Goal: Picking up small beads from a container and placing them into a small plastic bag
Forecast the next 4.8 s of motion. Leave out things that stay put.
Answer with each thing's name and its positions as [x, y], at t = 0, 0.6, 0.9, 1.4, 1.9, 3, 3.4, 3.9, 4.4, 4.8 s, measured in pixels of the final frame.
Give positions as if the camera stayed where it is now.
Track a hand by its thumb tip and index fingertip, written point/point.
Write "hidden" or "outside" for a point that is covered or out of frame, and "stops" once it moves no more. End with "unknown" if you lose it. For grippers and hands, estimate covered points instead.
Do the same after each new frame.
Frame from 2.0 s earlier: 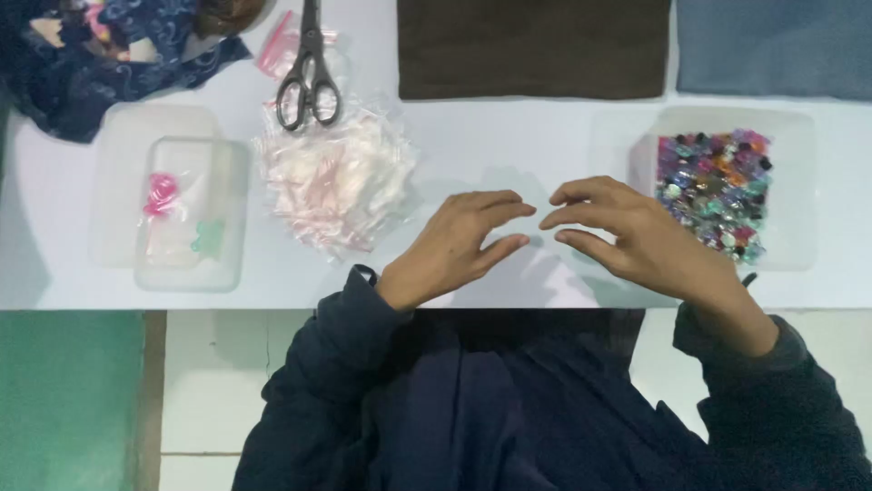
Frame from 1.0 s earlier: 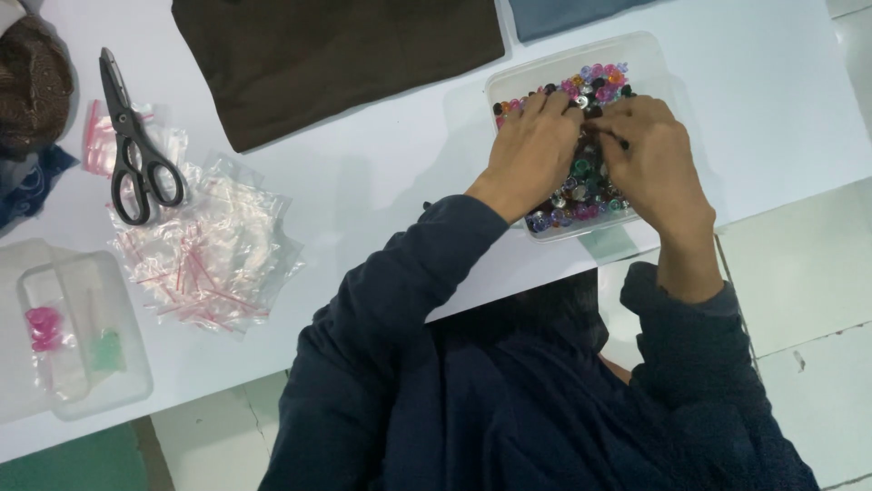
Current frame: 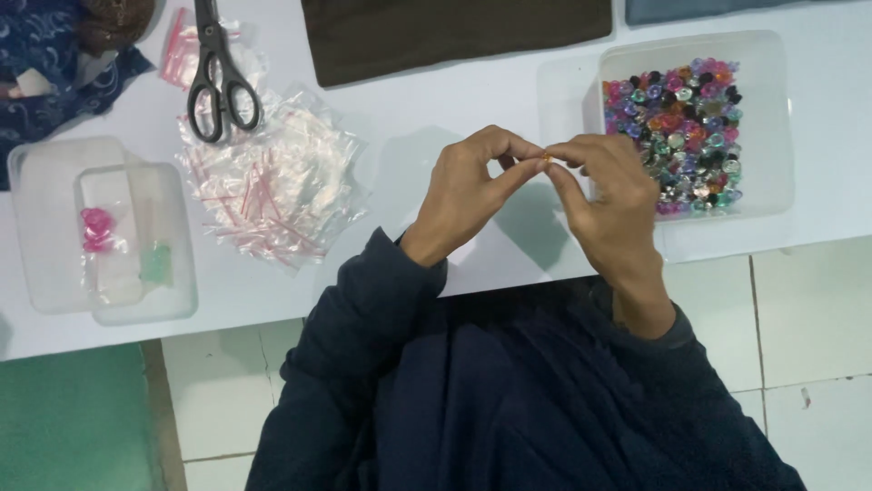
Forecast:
orange bead: [546, 157] [484, 165] [488, 163] stops
orange bead: hidden hidden hidden hidden hidden [677, 105] [614, 109] [507, 150] [497, 155] [497, 152]
left hand: [541, 162]/[539, 155] [480, 171]/[478, 164] [479, 161]/[479, 156] [617, 125]/[626, 116] [628, 117]/[633, 125] [671, 112]/[673, 102] [609, 113]/[609, 111] [491, 157]/[499, 141] [493, 164]/[492, 149] [497, 152]/[504, 141]
right hand: [545, 161]/[546, 152] [487, 166]/[484, 156] [490, 169]/[487, 146] [661, 135]/[659, 127] [681, 127]/[665, 109] [683, 105]/[687, 89] [621, 110]/[618, 95] [510, 153]/[509, 139] [502, 155]/[499, 143] [519, 171]/[513, 140]

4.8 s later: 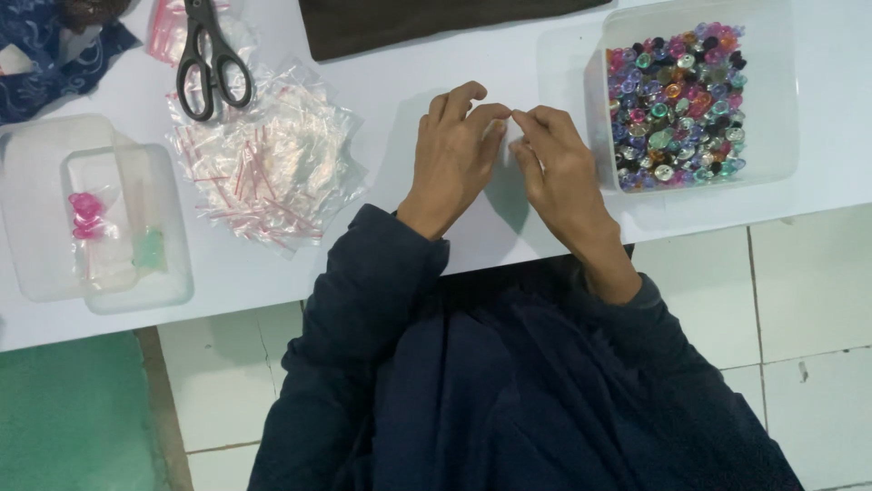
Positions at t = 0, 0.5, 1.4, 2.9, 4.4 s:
left hand: [496, 125]/[503, 113] [661, 80]/[668, 82] [683, 68]/[679, 62] [481, 135]/[487, 117] [659, 107]/[669, 103]
right hand: [519, 143]/[513, 112] [717, 70]/[709, 55] [702, 68]/[699, 47] [494, 136]/[503, 118] [715, 102]/[702, 113]

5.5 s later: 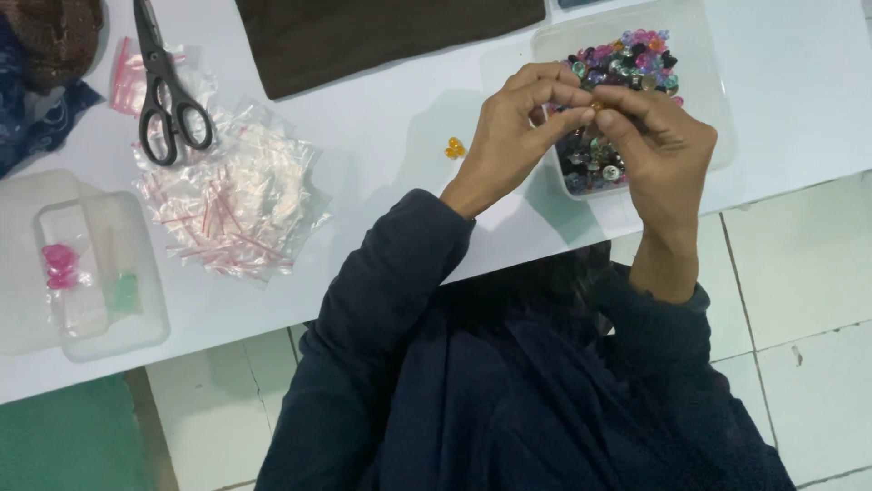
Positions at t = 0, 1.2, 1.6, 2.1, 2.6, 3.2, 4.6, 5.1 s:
orange bead: [597, 105] [451, 156] hidden hidden hidden hidden hidden hidden
orange bead: hidden hidden hidden hidden [562, 75] [503, 118] [468, 156] [468, 157]
left hand: [588, 115]/[592, 102] [443, 174]/[441, 148] [503, 124]/[508, 111] [554, 97]/[544, 93] [553, 73]/[548, 88] [493, 117]/[497, 124] [459, 167]/[451, 138] [504, 127]/[505, 110]
right hand: [599, 111]/[602, 91] [457, 157]/[451, 145] [541, 119]/[533, 112] [578, 112]/[565, 106] [565, 80]/[571, 72] [497, 119]/[495, 107] [460, 161]/[467, 140] [514, 171]/[510, 155]

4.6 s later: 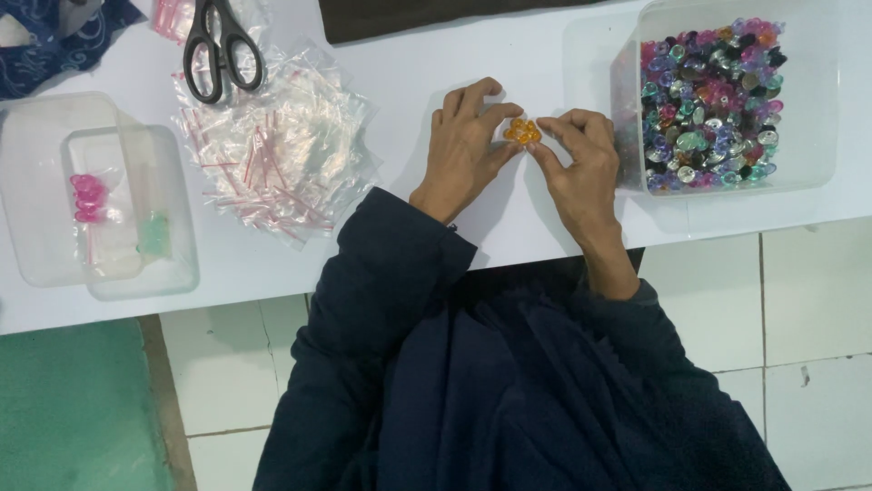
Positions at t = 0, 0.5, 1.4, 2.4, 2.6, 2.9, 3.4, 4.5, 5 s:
orange bead: hidden hidden hidden hidden hidden hidden [666, 98] [536, 130] [535, 130]
left hand: [521, 146]/[518, 114] [593, 109]/[599, 91] [657, 104]/[662, 97] [648, 105]/[664, 98] [641, 110]/[663, 100] [665, 100]/[674, 99] [660, 108]/[666, 93] [531, 144]/[528, 118] [533, 128]/[556, 111]
right hand: [528, 140]/[540, 118] [606, 161]/[605, 144] [779, 116]/[742, 100] [697, 110]/[698, 88] [692, 108]/[692, 94] [693, 105]/[700, 90] [677, 100]/[681, 88] [543, 132]/[540, 111] [563, 149]/[558, 126]

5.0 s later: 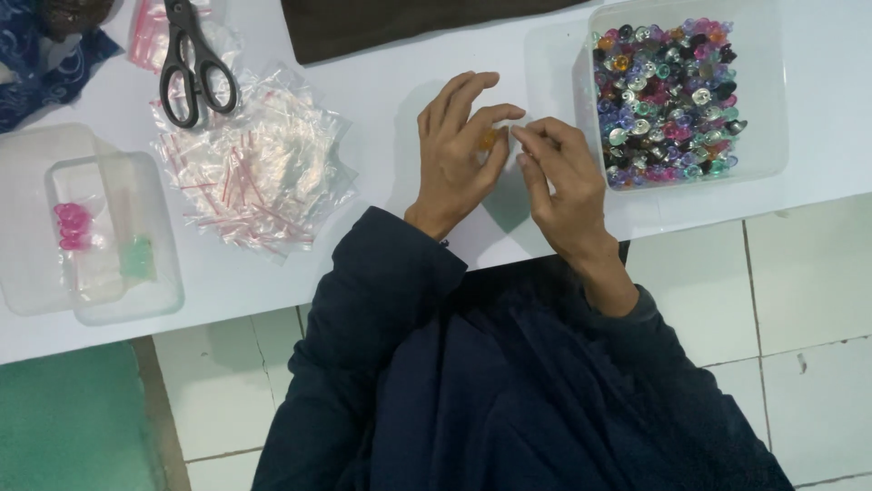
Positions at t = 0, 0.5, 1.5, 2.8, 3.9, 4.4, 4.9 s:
orange bead: hidden hidden hidden [566, 112] [504, 138] hidden hidden
left hand: [499, 131]/[518, 114] [605, 70]/[625, 62] [603, 67]/[605, 84] [557, 107]/[551, 123] [509, 149]/[507, 117] [585, 52]/[598, 49] [600, 47]/[590, 58]
right hand: [526, 149]/[518, 127] [670, 67]/[666, 45] [644, 97]/[635, 75] [572, 114]/[569, 98] [512, 143]/[515, 121] [639, 54]/[626, 38] [623, 53]/[616, 36]

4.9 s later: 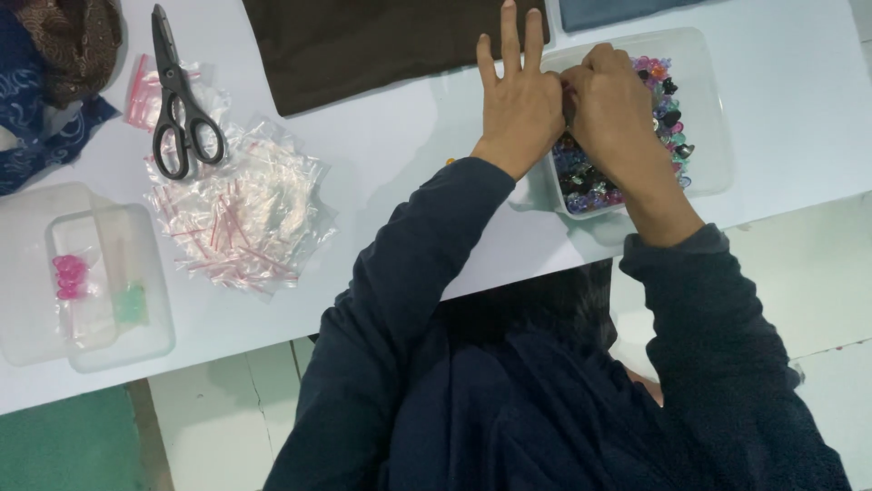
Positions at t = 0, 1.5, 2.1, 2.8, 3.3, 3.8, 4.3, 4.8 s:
left hand: [551, 88]/[544, 97] [466, 185]/[466, 149] [468, 189]/[463, 149] [467, 183]/[461, 157] [464, 177]/[461, 154] [466, 180]/[462, 157] [462, 185]/[451, 144] [493, 141]/[504, 120]
right hand: [573, 91]/[565, 76] [474, 186]/[471, 170] [475, 179]/[477, 156] [467, 174]/[474, 152] [466, 174]/[474, 151] [466, 176]/[474, 151] [469, 179]/[475, 154] [550, 240]/[543, 231]

